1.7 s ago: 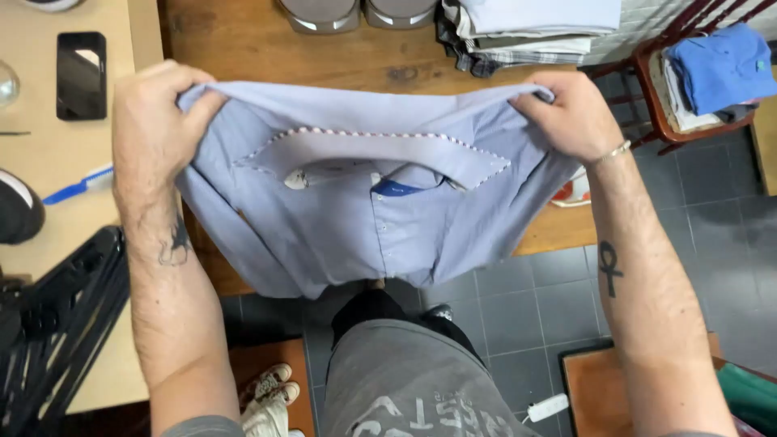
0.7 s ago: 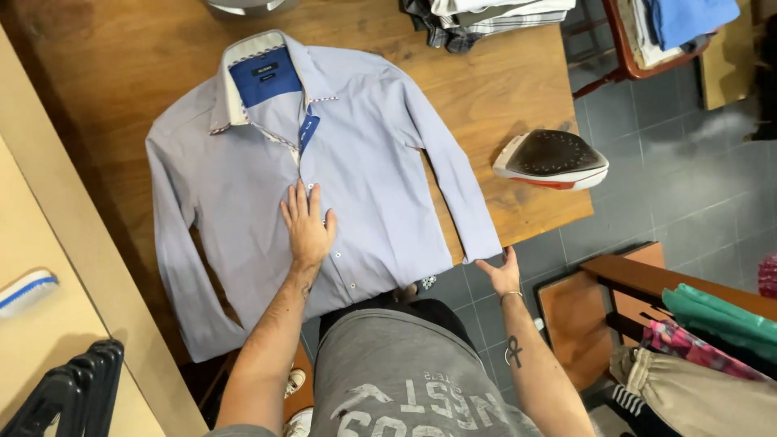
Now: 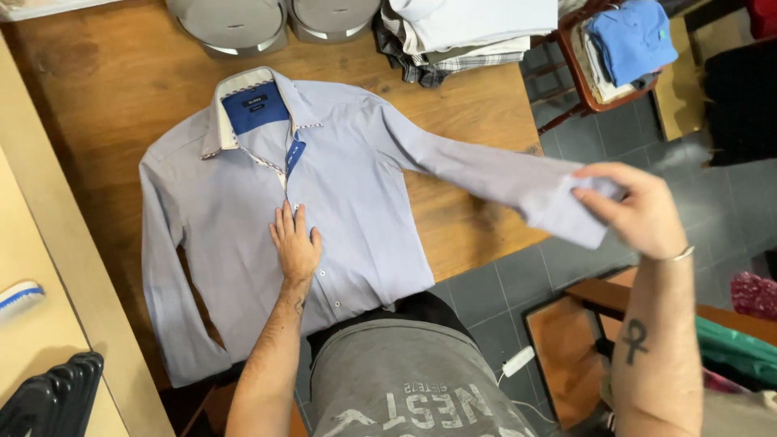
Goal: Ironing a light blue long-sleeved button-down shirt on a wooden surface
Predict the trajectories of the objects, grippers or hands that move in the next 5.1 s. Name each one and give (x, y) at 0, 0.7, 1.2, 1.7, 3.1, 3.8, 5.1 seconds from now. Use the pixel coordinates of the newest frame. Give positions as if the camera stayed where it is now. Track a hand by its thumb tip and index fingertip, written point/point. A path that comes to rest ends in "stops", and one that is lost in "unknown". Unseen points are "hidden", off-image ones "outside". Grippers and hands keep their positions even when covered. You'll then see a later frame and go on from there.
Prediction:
light blue button-down shirt: (303, 212) (294, 215) (301, 199) (306, 208) (338, 209) (318, 188) (318, 188)
left hand: (314, 231)/(301, 206) (372, 185)/(355, 164) (394, 113)/(393, 107) (414, 97)/(413, 81) (246, 267)/(223, 256) (242, 169)/(217, 146) (260, 227)/(239, 205)
right hand: (580, 198)/(577, 179) (572, 145)/(570, 122) (548, 144)/(548, 142) (575, 109)/(578, 105) (531, 303)/(534, 298) (351, 148)/(365, 117) (394, 210)/(401, 183)

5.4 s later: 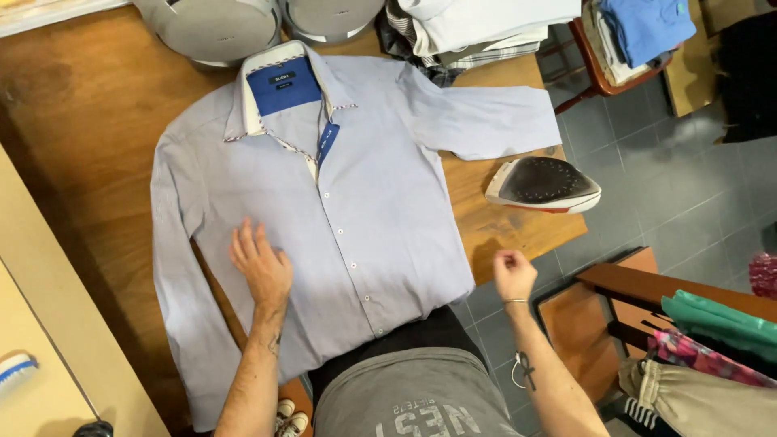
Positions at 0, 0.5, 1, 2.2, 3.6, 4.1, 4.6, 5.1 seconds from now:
red and white iron: (544, 185) (543, 189) (481, 200) (350, 162) (373, 119) (385, 131) (384, 167) (368, 175)
left hand: (276, 253)/(262, 225) (353, 159)/(354, 148) (334, 124)/(334, 123) (319, 119)/(325, 122) (323, 129)/(319, 117) (319, 126)/(314, 118) (317, 126)/(314, 116) (332, 201)/(328, 197)
right hand: (500, 255)/(499, 255) (552, 220)/(567, 197) (491, 210)/(504, 181) (362, 166)/(358, 138) (372, 110)/(387, 91) (389, 115)/(408, 107) (387, 166)/(401, 152) (365, 177)/(377, 154)

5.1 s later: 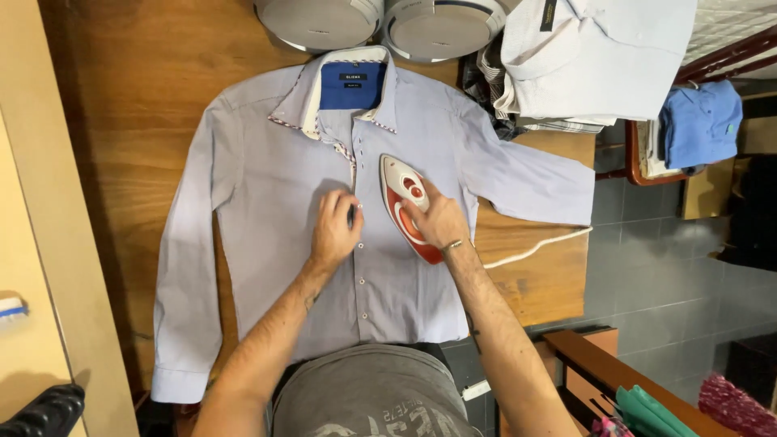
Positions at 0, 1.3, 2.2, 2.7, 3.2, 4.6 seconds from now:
light blue button-down shirt: (350, 206) (350, 206) (350, 206) (350, 206) (350, 206) (359, 264)
red and white iron: (410, 206) (445, 265) (461, 251) (438, 307) (428, 243) (461, 318)
left hand: (358, 210)/(356, 205) (372, 246)/(371, 219) (375, 245)/(374, 221) (375, 245)/(372, 221) (371, 298)/(357, 273) (451, 337)/(442, 345)
right hand: (402, 202)/(419, 181) (446, 251)/(463, 243) (466, 238)/(480, 234) (434, 313)/(444, 280) (420, 240)/(434, 217) (452, 342)/(442, 306)

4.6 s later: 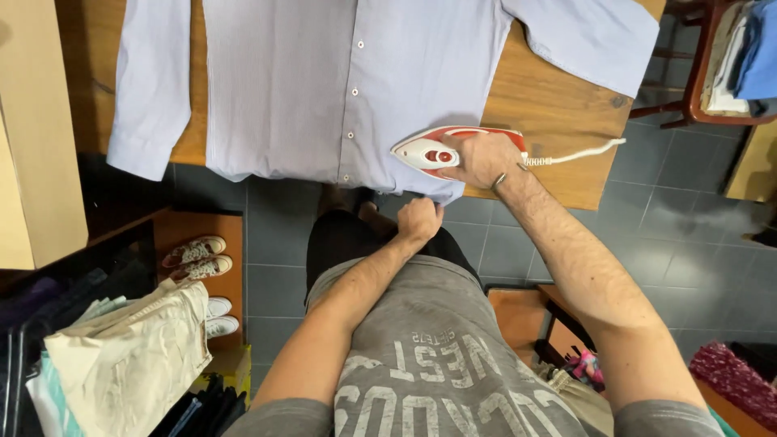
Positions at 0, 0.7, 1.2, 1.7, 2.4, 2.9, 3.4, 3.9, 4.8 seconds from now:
light blue button-down shirt: (352, 73) (341, 71) (347, 75) (344, 72) (351, 38) (366, 23) (371, 15) outside outside
red and white iron: (455, 152) (436, 132) (456, 182) (430, 142) (424, 164) (428, 168) (425, 136) (440, 109) (454, 142)
left hand: (440, 204)/(429, 214) (448, 221)/(438, 222) (378, 203)/(364, 183) (356, 200)/(352, 202) (348, 185)/(336, 186) (334, 184)/(327, 185) (361, 144)/(353, 148) (362, 148)/(351, 163) (364, 146)/(353, 163)
right hand: (439, 175)/(437, 138) (422, 148)/(425, 115) (451, 214)/(434, 185) (418, 158)/(420, 124) (407, 190)/(403, 155) (407, 178)/(418, 146) (417, 122)/(439, 114) (448, 85)/(467, 90) (459, 129)/(479, 127)

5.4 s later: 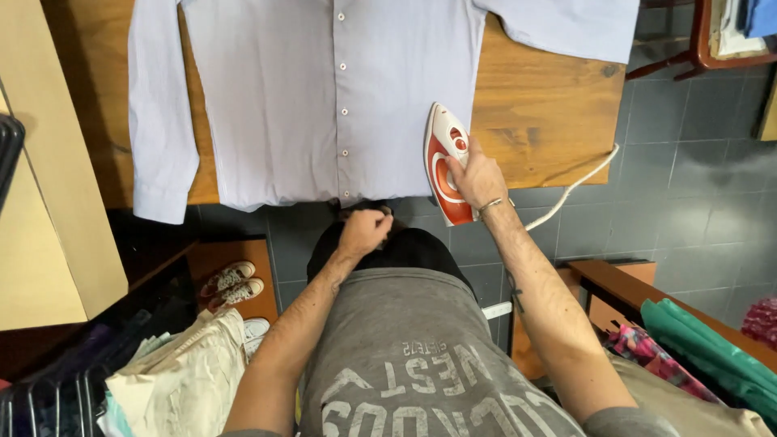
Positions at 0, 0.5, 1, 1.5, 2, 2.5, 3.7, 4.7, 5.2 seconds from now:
light blue button-down shirt: (340, 79) (340, 79) (340, 79) (340, 79) (340, 79) (340, 79) (340, 79) (325, 29) (332, 22)
red and white iron: (449, 164) (485, 189) (475, 210) (477, 207) (473, 203) (551, 241) (349, 64) outside outside
left hand: (394, 217)/(388, 230) (400, 254)/(389, 261) (401, 252)/(385, 258) (404, 262)/(396, 280) (404, 264)/(384, 276) (379, 238)/(374, 247) (331, 206)/(333, 199) outside outside
right hand: (445, 158)/(465, 140) (495, 200)/(509, 175) (488, 217)/(495, 194) (493, 213)/(498, 207) (490, 212)/(497, 209) (560, 250)/(578, 218) (350, 46)/(360, 26) outside outside

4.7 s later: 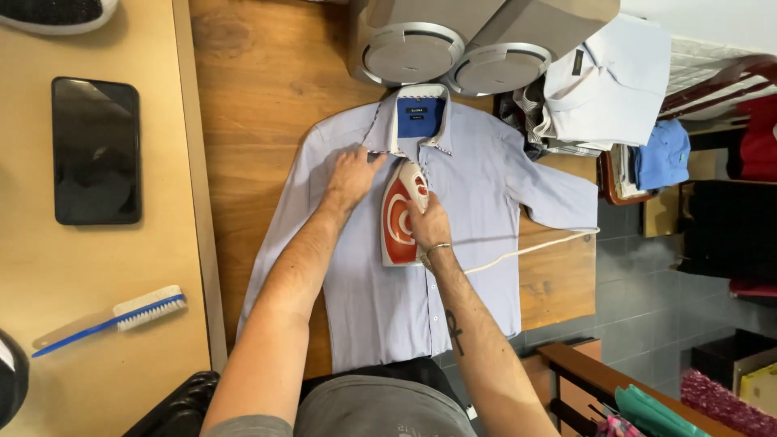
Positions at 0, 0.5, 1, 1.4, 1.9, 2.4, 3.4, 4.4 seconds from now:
light blue button-down shirt: (419, 231) (421, 222) (420, 217) (419, 220) (426, 224) (429, 227) (434, 236) (433, 245)
red and white iron: (404, 212) (396, 208) (391, 170) (381, 206) (383, 225) (387, 267) (412, 248) (399, 345)
left hand: (374, 168)/(387, 159) (380, 152)/(383, 156) (335, 170)/(338, 154) (319, 161)/(332, 157) (311, 162)/(329, 166) (311, 167)/(328, 166) (342, 281)/(341, 263) (334, 362)/(331, 366)
right hand: (405, 200)/(421, 192) (394, 198)/(408, 182) (391, 161)/(406, 148) (375, 203)/(387, 181) (379, 231)/(385, 200) (380, 285)/(378, 249) (412, 242)/(427, 222) (397, 354)/(385, 319)

